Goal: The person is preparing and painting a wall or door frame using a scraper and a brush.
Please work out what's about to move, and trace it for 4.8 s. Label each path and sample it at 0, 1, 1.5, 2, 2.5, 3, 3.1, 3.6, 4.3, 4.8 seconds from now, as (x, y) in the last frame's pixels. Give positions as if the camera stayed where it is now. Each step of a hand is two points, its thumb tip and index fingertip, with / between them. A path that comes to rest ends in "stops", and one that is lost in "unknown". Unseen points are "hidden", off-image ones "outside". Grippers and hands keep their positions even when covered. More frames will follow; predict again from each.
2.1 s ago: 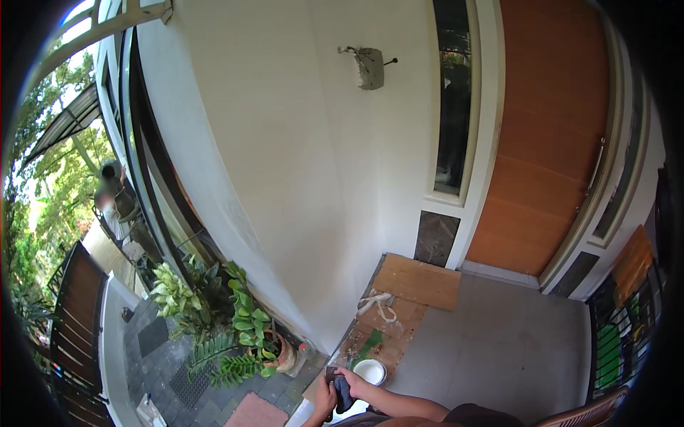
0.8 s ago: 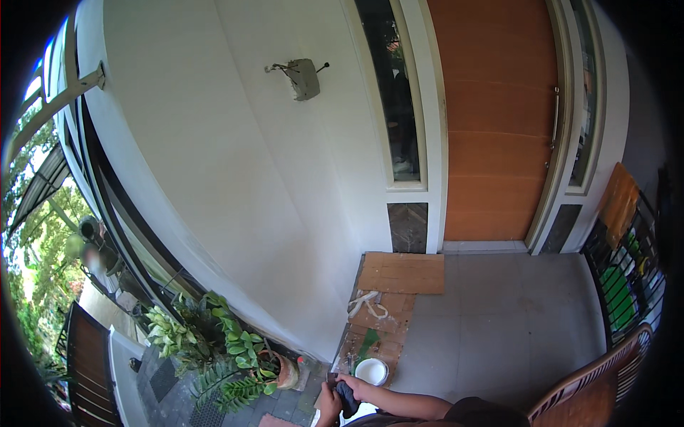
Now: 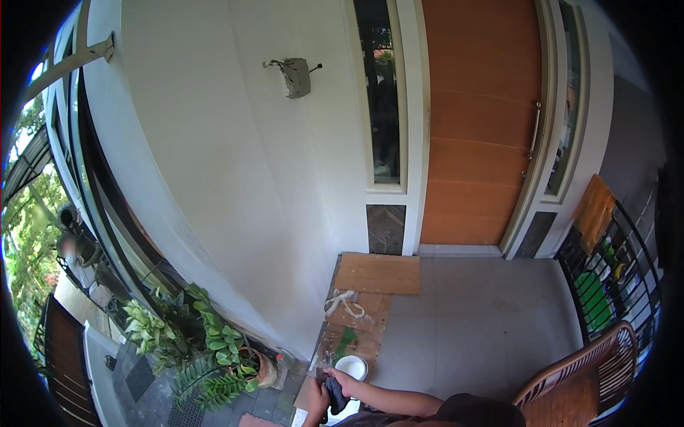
grey and yellow cloth: (336, 394) (316, 404) (364, 384) (416, 346) (409, 279) (396, 220) (388, 218) (382, 184) (384, 169) (381, 154)
metal scraper with dark handle: hidden hidden (349, 388) (387, 338) (414, 295) (401, 229) (397, 225) (394, 190) (397, 177) (386, 165)
left hand: (324, 384)/(320, 379) (303, 392)/(302, 387) (366, 371)/(357, 366) (422, 337)/(412, 332) (408, 271)/(403, 271) (386, 218)/(390, 219) (382, 214)/(384, 215) (376, 184)/(375, 185) (378, 168)/(377, 171) (379, 155)/(375, 156)
right hand: (323, 369)/(320, 378) (309, 379)/(304, 388) (360, 358)/(358, 363) (420, 326)/(413, 331) (417, 263)/(423, 264) (400, 227)/(405, 216) (396, 223)/(400, 215) (402, 189)/(400, 188) (404, 178)/(403, 178) (390, 151)/(389, 148)

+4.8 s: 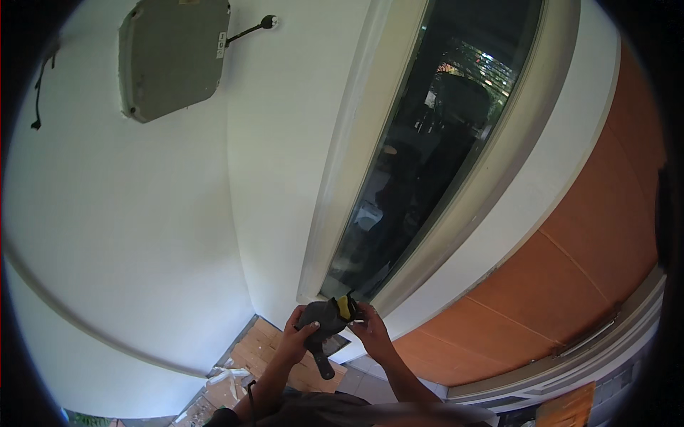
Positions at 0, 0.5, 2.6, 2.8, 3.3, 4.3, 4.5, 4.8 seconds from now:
grey and yellow cloth: (326, 318) (393, 264) (403, 89) (396, 106) (379, 138) (330, 289) (327, 326) (338, 346)
metal scraper with dark handle: (318, 357) (319, 336) (282, 330) (282, 331) (279, 331) (273, 332) (284, 347) (292, 354)
left hand: (317, 322)/(314, 311) (338, 312)/(346, 307) (296, 309)/(305, 313) (296, 309)/(304, 314) (291, 310)/(300, 314) (289, 307)/(295, 307) (316, 335)/(322, 322) (327, 344)/(331, 339)
right hand: (348, 322)/(353, 306) (421, 239)/(429, 227) (381, 57)/(403, 55) (377, 78)/(396, 76) (368, 116)/(381, 115) (331, 265)/(345, 272) (332, 300)/(336, 306) (362, 332)/(361, 333)

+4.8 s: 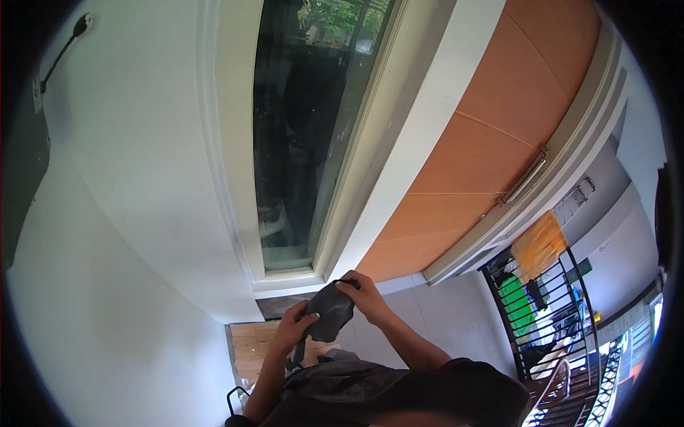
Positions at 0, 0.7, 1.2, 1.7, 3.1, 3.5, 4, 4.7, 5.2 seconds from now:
grey and yellow cloth: (329, 310) (322, 322) (314, 303) (272, 277) (278, 285) (281, 283) (280, 286) (280, 291) (357, 316)
metal scraper with dark handle: (299, 346) (303, 348) (307, 337) (304, 319) (439, 140) (441, 140) (441, 142) (441, 142) (371, 283)
left hand: (318, 315)/(318, 307) (305, 314)/(306, 305) (290, 299)/(300, 288) (253, 290)/(266, 274) (260, 292)/(271, 274) (262, 291)/(273, 272) (261, 293)/(271, 274) (263, 299)/(273, 280) (340, 295)/(348, 292)
right hand: (339, 283)/(338, 284) (351, 311)/(349, 316) (340, 304)/(329, 301) (320, 341)/(313, 330) (439, 165)/(446, 145) (440, 165)/(448, 145) (445, 165)/(450, 144) (445, 166)/(446, 146) (386, 297)/(382, 289)

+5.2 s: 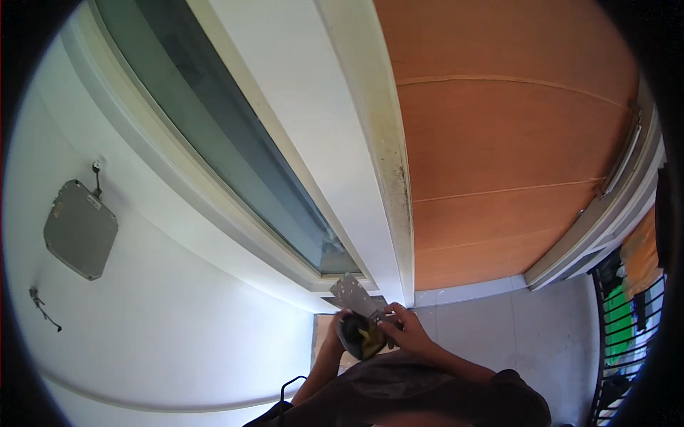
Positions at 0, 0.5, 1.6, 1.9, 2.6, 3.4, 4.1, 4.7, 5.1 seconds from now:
grey and yellow cloth: (360, 335) (395, 344) (392, 355) (390, 355) (388, 349) (394, 381) outside (366, 381) (365, 346)
metal scraper with dark handle: (369, 306) (399, 304) (366, 136) (361, 118) (359, 71) (374, 337) (409, 221) (348, 356) (348, 324)
left hand: (344, 312)/(360, 309) (385, 316)/(390, 305) (374, 330)/(383, 326) (372, 330)/(382, 326) (371, 325)/(380, 320) (385, 352)/(387, 342) (320, 415)/(330, 410) (346, 357)/(357, 350) (346, 323)/(356, 318)
right hand: (381, 325)/(383, 315) (414, 324)/(411, 301) (377, 165)/(376, 131) (375, 144)/(372, 111) (373, 97)/(364, 61) (389, 349)/(388, 338) (414, 228)/(402, 221) (371, 355)/(372, 346) (415, 236)/(411, 234)

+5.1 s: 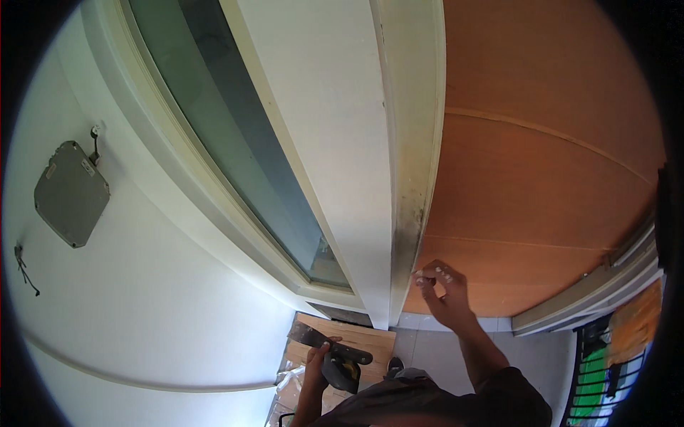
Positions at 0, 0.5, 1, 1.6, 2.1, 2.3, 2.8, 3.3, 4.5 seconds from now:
grey and yellow cloth: (341, 370) (348, 367) (351, 368) (355, 372) (354, 370) (354, 371) (352, 371) stops
metal scraper with dark handle: (328, 345) (339, 339) (342, 341) (344, 344) (343, 344) (342, 343) (341, 342) (341, 343) (337, 347)
left hand: (326, 344)/(337, 340) (335, 338)/(345, 332) (338, 340)/(348, 337) (341, 343)/(351, 338) (339, 342)/(349, 336) (339, 342)/(350, 336) (338, 342)/(348, 337) stops
right hand: (422, 280)/(417, 277) (421, 145)/(419, 112) (410, 146)/(381, 112) (411, 141)/(385, 108) (414, 144)/(388, 112) (413, 147)/(387, 114) (418, 146)/(386, 116) (428, 136)/(403, 105) (399, 144)/(386, 95)

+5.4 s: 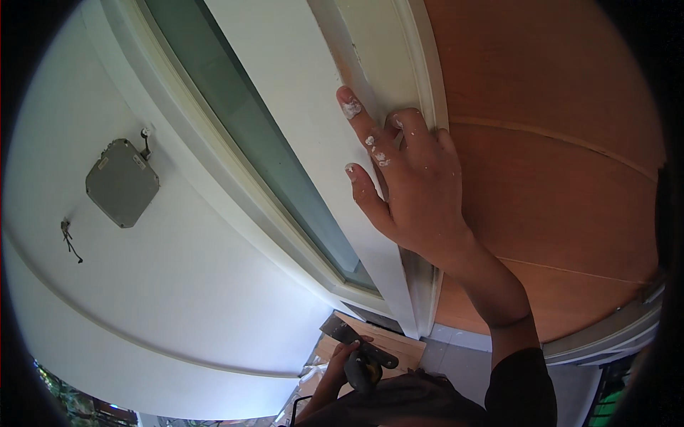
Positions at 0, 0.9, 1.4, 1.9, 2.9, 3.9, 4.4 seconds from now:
right hand: (365, 171)/(353, 98) (376, 146)/(368, 78) (377, 142)/(371, 115) (368, 121)/(375, 117) (382, 111)/(382, 114) (373, 111)/(376, 111) (380, 108)/(379, 119)

